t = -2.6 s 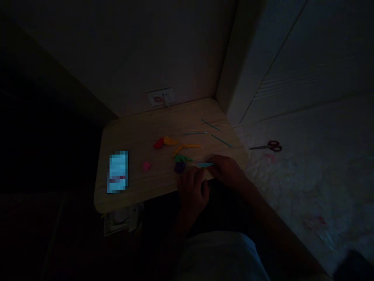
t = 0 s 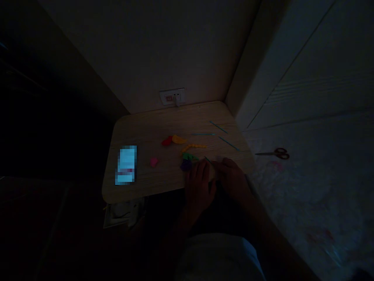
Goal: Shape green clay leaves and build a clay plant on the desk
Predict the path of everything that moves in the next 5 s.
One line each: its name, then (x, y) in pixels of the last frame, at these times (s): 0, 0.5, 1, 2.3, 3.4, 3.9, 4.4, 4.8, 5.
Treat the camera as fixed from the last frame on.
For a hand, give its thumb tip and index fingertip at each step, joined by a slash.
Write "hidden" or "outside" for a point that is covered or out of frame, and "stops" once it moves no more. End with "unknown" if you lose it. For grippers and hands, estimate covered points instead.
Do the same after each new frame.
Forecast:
left hand: (213, 179)/(210, 163) (212, 180)/(209, 164) (213, 180)/(211, 166) (211, 183)/(211, 167) (206, 183)/(208, 176) (209, 182)/(212, 172) (210, 181)/(210, 167) stops
right hand: (221, 170)/(210, 164) (219, 168)/(212, 163) (220, 173)/(217, 174) (216, 174)/(216, 178) (221, 168)/(218, 177) (219, 166)/(219, 175) (220, 166)/(219, 175) (223, 165)/(224, 172) (221, 170)/(221, 176)

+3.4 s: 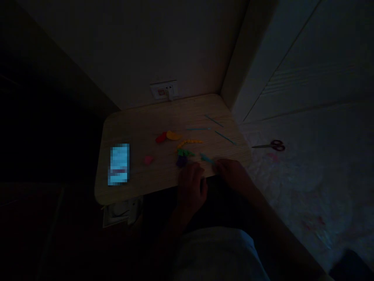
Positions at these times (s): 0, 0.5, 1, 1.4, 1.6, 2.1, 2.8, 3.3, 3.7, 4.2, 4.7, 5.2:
light blue plastic clay knife: (208, 159) (208, 160) (208, 158) (213, 156) (210, 160) (209, 160) (208, 160) (209, 159) (216, 155) (211, 162) stops
left hand: (203, 179)/(205, 172) (206, 178)/(208, 167) (207, 177)/(206, 163) (209, 177)/(209, 163) (206, 177)/(207, 164) (207, 177)/(208, 163) (206, 177)/(208, 163) (206, 178)/(209, 161) (205, 177)/(207, 160) (206, 178)/(208, 166) stops
right hand: (217, 163)/(215, 172) (215, 161)/(216, 170) (217, 161)/(216, 170) (220, 160)/(220, 166) (217, 164)/(218, 171) (215, 168)/(213, 172) (214, 167)/(212, 171) (215, 167)/(214, 170) (222, 162)/(219, 165) (216, 170)/(216, 174) (215, 171)/(214, 176) (213, 171)/(212, 175)

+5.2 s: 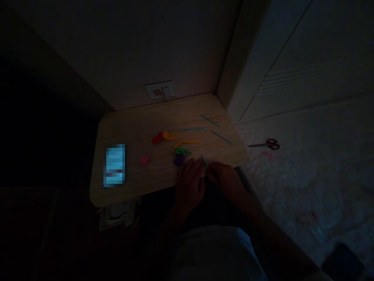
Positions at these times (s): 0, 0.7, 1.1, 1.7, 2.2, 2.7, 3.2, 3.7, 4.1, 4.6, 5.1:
light blue plastic clay knife: (205, 162) (204, 162) (204, 162) (204, 161) (212, 158) (210, 160) (207, 160) (208, 159) (216, 152) (210, 163) (206, 164)
left hand: (201, 178)/(206, 165) (199, 180)/(203, 168) (202, 183)/(205, 171) (202, 175)/(202, 162) (200, 166)/(201, 163) (200, 168)/(202, 163) (199, 167)/(201, 163) (199, 167)/(202, 164) (203, 166)/(202, 166) (202, 174)/(203, 166) (202, 178)/(203, 166)
right hand: (209, 171)/(209, 175) (209, 170)/(208, 174) (208, 171)/(208, 174) (211, 170)/(210, 174) (221, 162)/(217, 163) (216, 154)/(213, 158) (212, 154)/(211, 157) (212, 154)/(211, 157) (223, 156)/(220, 157) (216, 170)/(214, 169) (214, 171)/(211, 173)

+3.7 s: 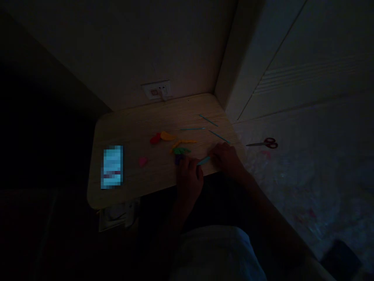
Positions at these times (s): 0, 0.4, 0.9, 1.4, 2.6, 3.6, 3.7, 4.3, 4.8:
light blue plastic clay knife: (206, 159) (214, 152) (208, 163) (204, 164) (209, 158) (205, 149) stops
purple clay plant with green leaves: (179, 155) (179, 155) (179, 155) (179, 155) (179, 155) hidden hidden (185, 155) (185, 167)
small green clay leaf: hidden (203, 163) (203, 163) (201, 163) (201, 163) (205, 156) (205, 157) (201, 158) (194, 162)
left hand: (198, 167)/(200, 164) (201, 166)/(201, 166) (201, 175)/(202, 166) (201, 178)/(201, 166) (197, 169)/(201, 162) (190, 156)/(190, 146) (187, 154)/(188, 144) (187, 154)/(189, 153) (189, 165)/(192, 163)
right hand: (211, 154)/(209, 157) (222, 155)/(219, 157) (214, 170)/(213, 169) (212, 171)/(210, 173) (218, 162)/(216, 164) (205, 159)/(205, 157) (205, 158)/(205, 156) (200, 157)/(201, 157) (194, 161)/(196, 162)

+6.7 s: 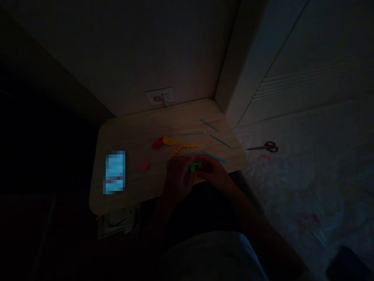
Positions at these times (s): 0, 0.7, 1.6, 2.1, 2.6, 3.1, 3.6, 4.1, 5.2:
purple clay plant with green leaves: (193, 167) (187, 163) (189, 165) (190, 166) (190, 169) (191, 157) (188, 158) (192, 157) (194, 158)
left hand: (191, 171)/(195, 159) (186, 171)/(177, 159) (190, 174)/(178, 158) (192, 174)/(180, 160) (191, 174)/(180, 162) (181, 173)/(177, 169) (172, 164)/(172, 159) (182, 168)/(182, 166) (187, 166)/(185, 167)
right hand: (193, 173)/(194, 161) (192, 166)/(196, 156) (199, 163)/(196, 151) (198, 163)/(194, 159) (200, 172)/(200, 156) (191, 163)/(198, 156) (191, 163)/(194, 162) stops

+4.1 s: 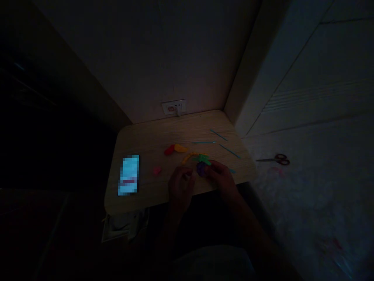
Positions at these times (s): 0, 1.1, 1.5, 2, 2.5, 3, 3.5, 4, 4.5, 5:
left hand: (193, 175)/(192, 173) (198, 173)/(197, 173) (197, 175)/(197, 175) (197, 172)/(195, 171) (198, 172)/(194, 171) (194, 172)/(193, 170) (196, 172)/(193, 170) (196, 172)/(194, 168) (195, 171)/(193, 168) (201, 176)/(193, 173)
right hand: (203, 168)/(203, 166) (203, 170)/(203, 167) (205, 171)/(204, 165) (205, 169)/(208, 166) (206, 168)/(207, 166) (205, 171)/(206, 166) (206, 169)/(204, 167) (207, 168)/(204, 167) (207, 170)/(209, 170) (208, 169)/(210, 168)

